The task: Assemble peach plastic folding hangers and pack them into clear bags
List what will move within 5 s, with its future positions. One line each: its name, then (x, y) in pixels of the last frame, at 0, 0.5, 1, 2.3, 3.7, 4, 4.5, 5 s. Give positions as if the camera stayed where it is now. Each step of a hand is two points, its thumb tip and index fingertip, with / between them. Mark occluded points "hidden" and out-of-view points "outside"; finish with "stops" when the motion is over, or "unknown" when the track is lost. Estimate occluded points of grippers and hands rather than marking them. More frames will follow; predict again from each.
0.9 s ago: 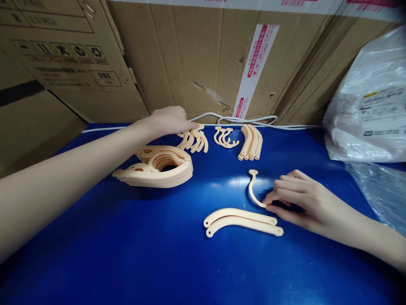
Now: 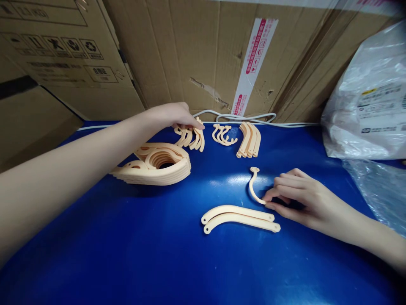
peach plastic hanger hook: (252, 187) (252, 188) (248, 190) hidden (250, 194) (253, 197) (255, 198) (267, 193)
long curved peach hanger arm: (241, 219) (241, 219) (241, 219) (241, 219) (245, 224) (248, 229) (251, 237) (257, 236)
long curved peach hanger arm: (237, 210) (237, 210) (237, 210) (237, 210) (237, 210) (237, 210) (246, 220) (254, 230)
pair of short peach hanger end pieces: (199, 137) (216, 161) (215, 189) (219, 196) (216, 193) stops
left hand: (203, 129)/(191, 130) (229, 156)/(218, 144) (229, 189)/(224, 179) (206, 207)/(214, 196) (227, 235)/(223, 233) (227, 234)/(224, 234) (231, 239)/(223, 235) (232, 237)/(229, 234)
right hand: (267, 203)/(265, 205) (267, 204)/(264, 205) (264, 207)/(261, 207) (243, 204)/(234, 199) (258, 185)/(250, 183) (259, 184)/(258, 184) (260, 189)/(260, 191) (244, 211)/(245, 206)

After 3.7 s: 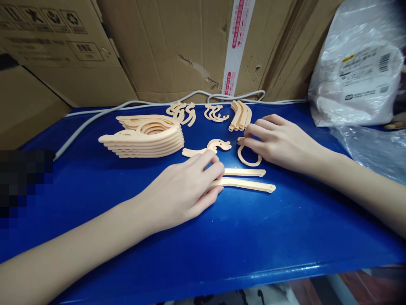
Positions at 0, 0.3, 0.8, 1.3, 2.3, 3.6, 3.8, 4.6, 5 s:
peach plastic hanger hook: (242, 156) (245, 158) (247, 159) (253, 131) (246, 136) (246, 134) (247, 135) (244, 133) (242, 133)
long curved peach hanger arm: (239, 184) (242, 188) (245, 194) (251, 192) (225, 170) (201, 166) (201, 163) (213, 164) (218, 164)
long curved peach hanger arm: (235, 172) (235, 172) (239, 177) (247, 182) (238, 176) stops
left hand: (219, 184)/(216, 186) (220, 184)/(217, 186) (223, 187)/(216, 188) (224, 186)/(222, 185) (219, 159)/(217, 154) (219, 175)/(203, 175) (205, 164)/(200, 175) (215, 169)/(218, 167) (218, 169)/(221, 166)
right hand: (248, 143)/(242, 147) (249, 143)/(249, 147) (250, 147)/(252, 153) (232, 151)/(235, 153) (231, 156)/(231, 155) (232, 151)/(232, 153) (234, 151)/(235, 151) (238, 151)/(233, 127) (237, 145)/(230, 128)

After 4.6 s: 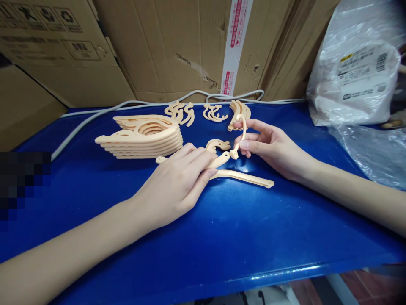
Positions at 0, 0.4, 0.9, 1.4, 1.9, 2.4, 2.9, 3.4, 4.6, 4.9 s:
peach plastic hanger hook: (244, 132) (242, 132) (241, 136) (243, 137) (238, 146) (247, 134) (251, 128) (251, 128) (247, 136) (248, 135)
long curved peach hanger arm: (213, 164) (217, 164) (221, 166) (220, 168) (211, 152) (225, 202) (218, 168) (214, 164) (219, 166) (220, 166)
long curved peach hanger arm: (237, 175) (237, 175) (237, 175) (237, 175) (237, 175) (239, 212) (237, 180) stops
left hand: (215, 169)/(218, 167) (217, 169)/(220, 166) (212, 173)/(221, 162) (214, 174)/(220, 164) (208, 160)/(209, 150) (229, 215)/(217, 213) (229, 174)/(218, 172) (217, 169)/(221, 159) (217, 172)/(226, 159) (215, 173)/(225, 156)
right hand: (238, 151)/(233, 126) (237, 144)/(230, 127) (235, 149)/(229, 130) (235, 151)/(227, 127) (229, 161)/(218, 139) (235, 146)/(233, 128) (241, 140)/(243, 113) (243, 141)/(243, 116) (241, 150)/(239, 124) (240, 149)/(243, 124)

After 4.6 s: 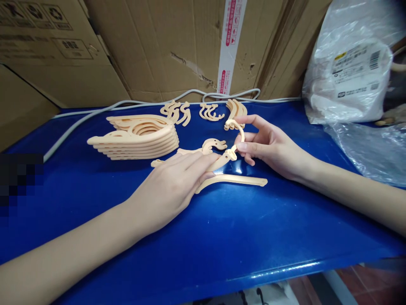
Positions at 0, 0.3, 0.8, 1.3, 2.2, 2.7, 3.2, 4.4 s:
peach plastic hanger hook: (242, 135) (243, 135) (244, 136) (243, 137) (241, 140) (234, 136) (212, 141) (210, 146)
long curved peach hanger arm: (214, 166) (215, 166) (215, 167) (216, 168) (216, 169) (202, 169) (185, 190) (177, 198)
left hand: (212, 172)/(221, 158) (209, 173)/(221, 156) (206, 173)/(214, 163) (207, 174)/(213, 166) (206, 175)/(212, 166) (207, 171)/(215, 158) (211, 165)/(209, 173) (211, 166)/(213, 172)
right hand: (235, 149)/(234, 123) (235, 148)/(238, 124) (234, 153)/(238, 124) (236, 149)/(233, 124) (233, 151)/(230, 130) (229, 161)/(223, 122) (228, 178)/(226, 176) (231, 184)/(222, 177)

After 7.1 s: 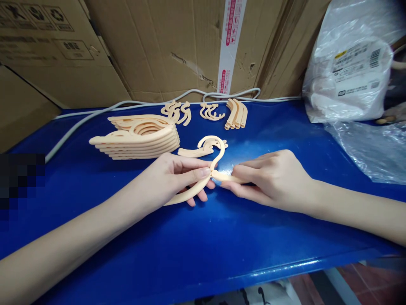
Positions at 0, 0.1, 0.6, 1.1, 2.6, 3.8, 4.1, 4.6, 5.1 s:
peach plastic hanger hook: (221, 147) (221, 148) (228, 156) (234, 158) (231, 140) (233, 143) (232, 146) stops
long curved peach hanger arm: (187, 195) (186, 195) (209, 177) (141, 178) (231, 175) (235, 170) (235, 168) (235, 168) (230, 167)
long curved peach hanger arm: (230, 178) (229, 178) (241, 179) (241, 167) (235, 132) (238, 135) (237, 138) (238, 142) (228, 141)
pair of short peach hanger end pieces: (203, 151) (203, 151) (203, 151) (203, 151) (203, 151) (208, 149) (202, 159) stops
left hand: (219, 175)/(224, 177) (217, 174)/(224, 177) (220, 179)/(223, 184) (216, 189)/(217, 181) (211, 178)/(210, 175) (199, 167)/(208, 148) (197, 164)/(194, 154) (199, 165)/(193, 161) (196, 162)/(189, 164)
right hand: (226, 184)/(247, 188) (226, 183)/(246, 188) (227, 189)/(248, 180) (226, 195)/(223, 137) (244, 145)/(238, 145) (242, 140)/(237, 137) (240, 141)/(234, 140) (239, 144)/(233, 138) (222, 181)/(224, 162)

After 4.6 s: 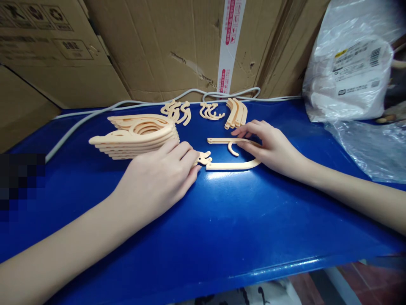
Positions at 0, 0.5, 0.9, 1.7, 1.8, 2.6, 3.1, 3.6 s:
peach plastic hanger hook: (232, 148) (231, 146) (234, 144) (239, 141) (238, 140) (234, 144) (235, 147) (238, 141)
long curved peach hanger arm: (235, 167) (229, 166) (220, 171) (225, 163) (225, 162) (227, 167) (228, 174) (229, 169)
long curved peach hanger arm: (237, 141) (228, 140) (239, 135) (246, 132) (245, 130) (239, 137) (239, 138) (243, 131)
pair of short peach hanger end pieces: (202, 158) (199, 159) (198, 166) (202, 166) (202, 165) (201, 164) (204, 163) (205, 162)
left hand: (198, 164)/(193, 160) (195, 161)/(189, 163) (197, 161)/(190, 164) (207, 172)/(195, 172) (208, 169)/(197, 171) (208, 167)/(197, 174) (207, 167)/(197, 181) (207, 168)/(201, 178)
right hand: (238, 143)/(233, 138) (222, 180)/(223, 161) (227, 176)/(229, 172) (230, 169)/(229, 165) (229, 169)/(228, 166) (228, 173)/(227, 170) (231, 180)/(225, 176) (231, 176)/(227, 171)

